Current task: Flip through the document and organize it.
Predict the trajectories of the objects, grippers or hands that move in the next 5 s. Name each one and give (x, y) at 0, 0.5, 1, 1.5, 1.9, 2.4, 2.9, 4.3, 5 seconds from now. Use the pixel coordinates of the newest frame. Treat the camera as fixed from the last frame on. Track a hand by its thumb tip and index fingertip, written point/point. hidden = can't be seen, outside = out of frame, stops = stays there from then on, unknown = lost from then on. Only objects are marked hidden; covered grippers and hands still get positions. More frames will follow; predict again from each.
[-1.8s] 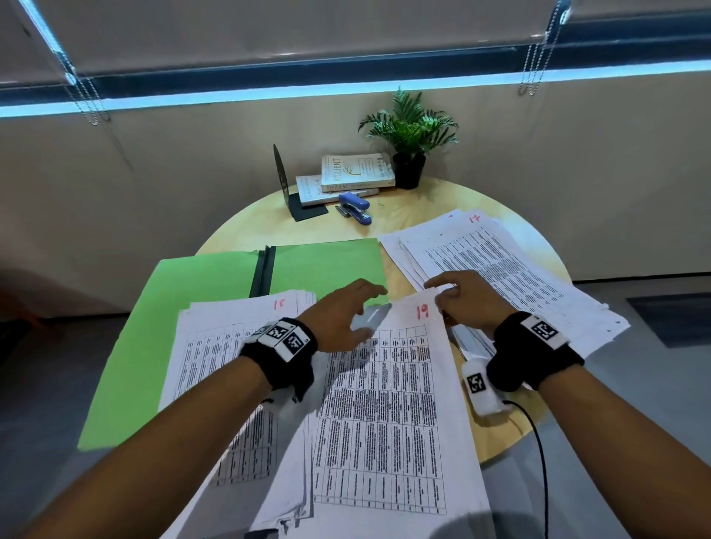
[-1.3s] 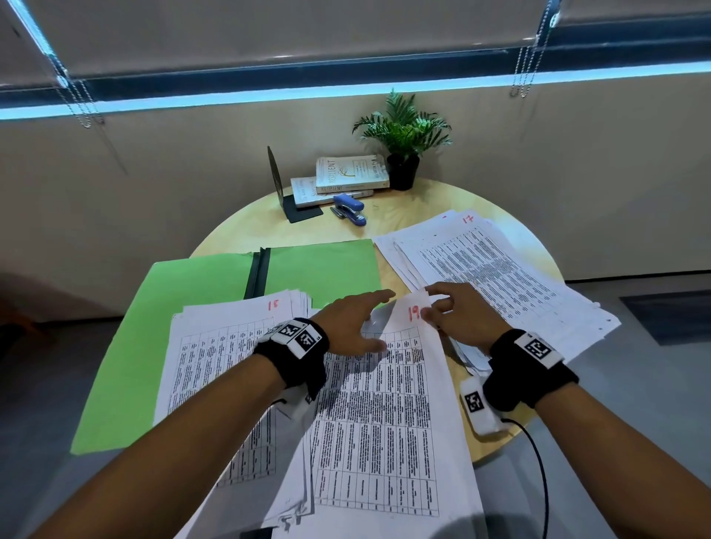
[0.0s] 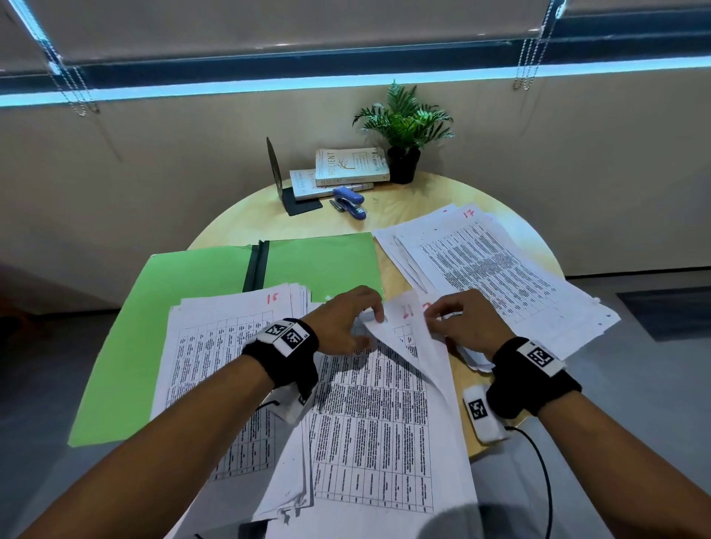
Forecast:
paper stack topped by page 23: (411, 313) (406, 320) (407, 339) (406, 337) (401, 337) (401, 337) (402, 335) hidden hidden
left hand: (373, 345)/(381, 319) (378, 346)/(390, 288) (363, 346)/(374, 326) (370, 340)/(384, 302) (370, 341)/(377, 315) (355, 335)/(369, 319) (362, 328)/(375, 311) (297, 328)/(264, 292) (281, 322)/(262, 287)
right hand: (423, 325)/(430, 322) (424, 326)/(425, 287) (436, 317)/(433, 313) (420, 312)/(421, 303) (436, 331)/(407, 328) (424, 329)/(419, 294) (406, 330)/(428, 331) (299, 325)/(303, 301) (297, 314)/(298, 318)

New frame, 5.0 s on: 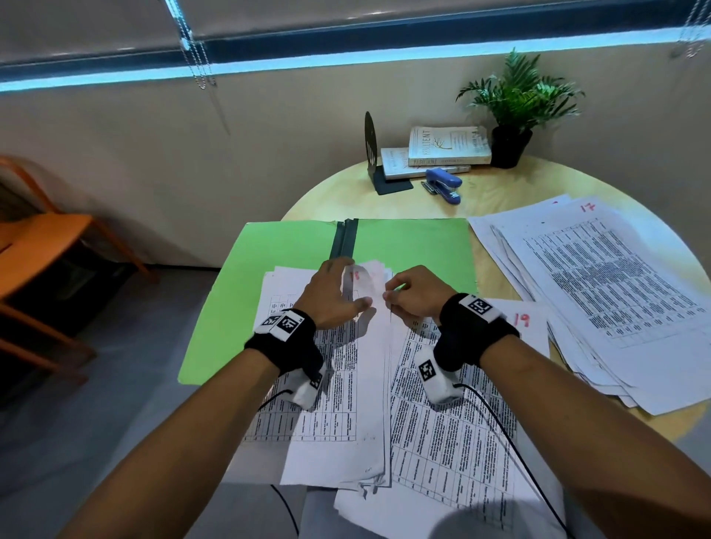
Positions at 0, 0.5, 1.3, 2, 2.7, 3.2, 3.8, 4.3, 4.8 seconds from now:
left hand: (369, 301)/(353, 264) (341, 290)/(350, 260) (356, 278)/(338, 272) (343, 285)/(356, 261) (349, 293)/(344, 271) (366, 288)/(348, 271) stops
right hand: (385, 295)/(385, 299) (379, 298)/(373, 298) (372, 295)/(382, 296) (370, 302)/(361, 297) (391, 301)/(401, 263) (368, 305)/(363, 284) (370, 304)/(378, 291) (386, 299)/(380, 289) (365, 304)/(376, 317)

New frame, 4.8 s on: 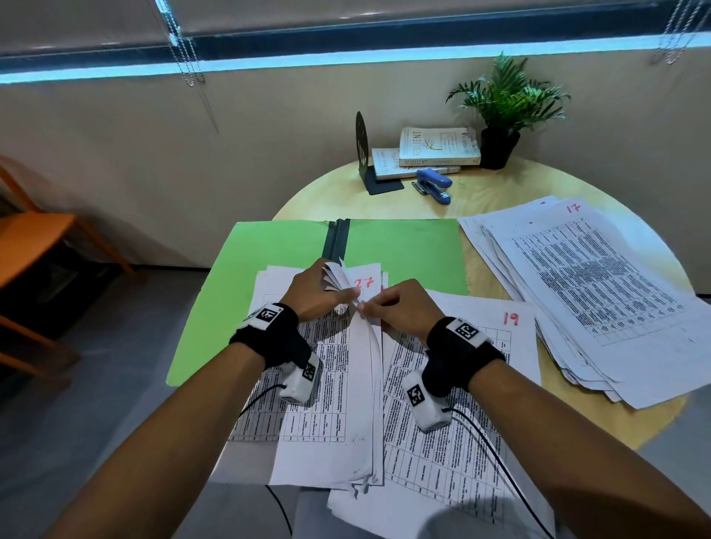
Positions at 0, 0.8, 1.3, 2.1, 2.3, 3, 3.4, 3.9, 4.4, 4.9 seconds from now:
printed sheet numbered 18: (306, 362) (303, 366) (298, 366) (399, 283) (560, 265) (618, 276) (629, 279) stops
printed sheet numbered 19: (447, 420) (447, 420) (447, 420) (447, 420) (447, 420) (447, 420) (447, 420) (447, 420) (449, 411) (483, 323)
left hand: (358, 290)/(341, 269) (355, 291)/(332, 249) (332, 294)/(326, 246) (395, 161)/(394, 160) (437, 183)/(437, 165) (445, 334)/(439, 295) (436, 333)/(439, 295) (389, 334)/(389, 287) (386, 337)/(389, 287) (410, 238)/(411, 244)
right hand: (358, 303)/(368, 316) (370, 290)/(390, 319) (381, 303)/(389, 320) (423, 289)/(430, 283) (559, 251)/(584, 266) (642, 279)/(633, 267) (592, 262)/(597, 246) (496, 358)/(512, 318) (510, 310)/(512, 307) (545, 312)/(549, 288)

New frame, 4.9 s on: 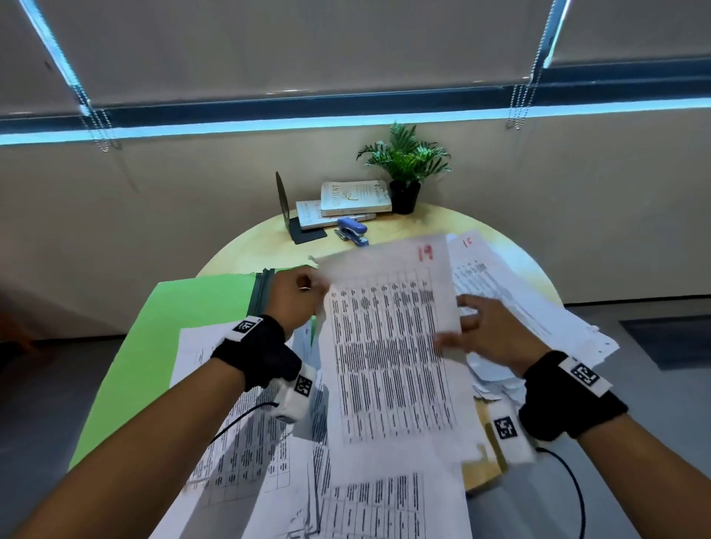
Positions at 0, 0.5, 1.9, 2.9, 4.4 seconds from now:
printed sheet numbered 19: (389, 356) (469, 286) (483, 299) stops
printed sheet numbered 20: (233, 428) (233, 428) (233, 428) (227, 426) (421, 300)
left hand: (322, 284)/(323, 290) (392, 329)/(388, 300) (380, 376)/(382, 331) (261, 358)/(252, 318) (346, 265)/(343, 258)
right hand: (440, 338)/(442, 315) (544, 290)/(530, 288) (419, 361)/(428, 323) (288, 380)/(300, 349) (512, 324)/(514, 313)

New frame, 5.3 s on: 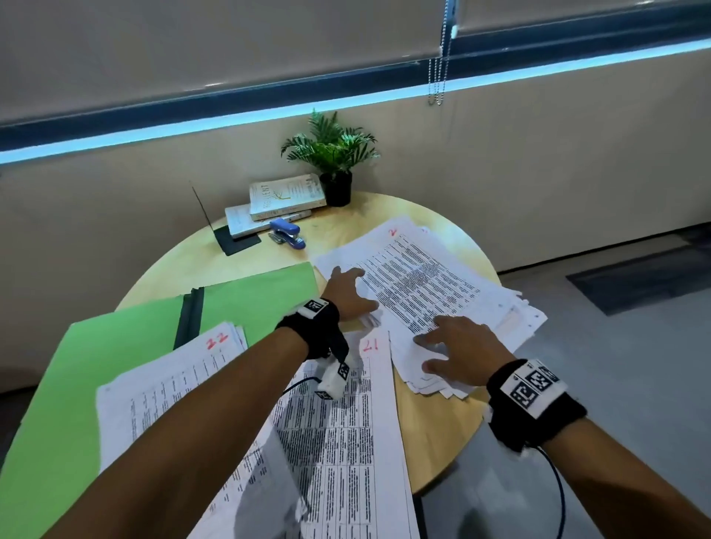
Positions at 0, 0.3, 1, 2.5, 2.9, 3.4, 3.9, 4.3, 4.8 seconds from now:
printed sheet numbered 21: (328, 445) (328, 445) (325, 458) (416, 296) stops
printed sheet numbered 22: (194, 433) (194, 433) (194, 433) (194, 433) (194, 433) (194, 433) (194, 433) (190, 468) (184, 468)
left hand: (375, 304)/(362, 274) (325, 345)/(321, 322) (308, 384)/(305, 337) (357, 374)/(354, 336) (350, 367)/(347, 331) (251, 357)/(241, 333) (199, 404)/(175, 346) (200, 404)/(175, 350) (200, 405)/(178, 358)
right hand: (421, 360)/(414, 334) (384, 343)/(390, 319) (373, 347)/(379, 346) (479, 286)/(466, 275) (437, 288)/(436, 284) (271, 366)/(275, 351) (222, 383)/(238, 349) (216, 379)/(246, 342) (228, 373)/(236, 353)

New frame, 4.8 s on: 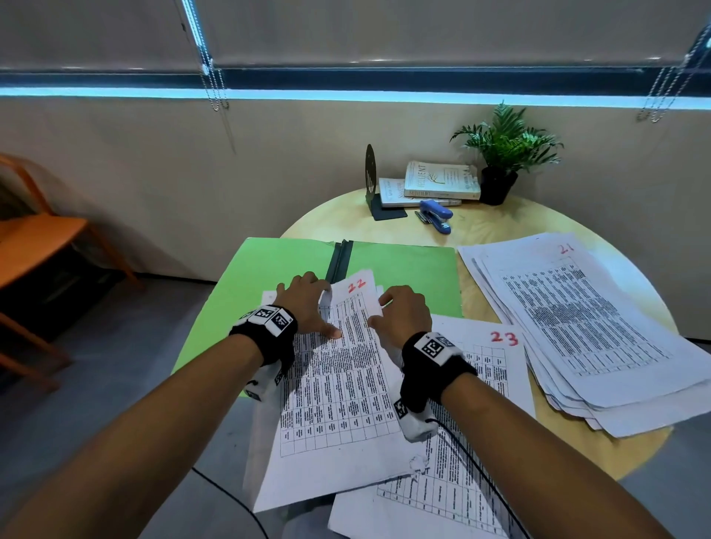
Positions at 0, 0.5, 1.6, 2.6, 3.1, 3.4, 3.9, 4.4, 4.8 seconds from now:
printed sheet numbered 22: (336, 380) (334, 385) (352, 387) (574, 318) (586, 312) stops
paper stack topped by page 24: hidden hidden (321, 389) (321, 389) (321, 389) (321, 389) (339, 385) (306, 382) (302, 384)
left hand: (342, 337)/(328, 292) (365, 298)/(348, 298) (364, 287)/(352, 311) (398, 359)/(403, 308) (400, 359)/(402, 311) (398, 356)/(401, 305) (353, 344)/(343, 288) (336, 344)/(337, 287) (336, 347)/(344, 290)
right hand: (372, 320)/(381, 305) (368, 306)/(369, 311) (378, 347)/(392, 346) (592, 326)/(622, 330) (593, 320)/(613, 311) (479, 314)/(487, 305) (380, 359)/(394, 330) (429, 366)/(435, 329) (503, 341)/(501, 320)

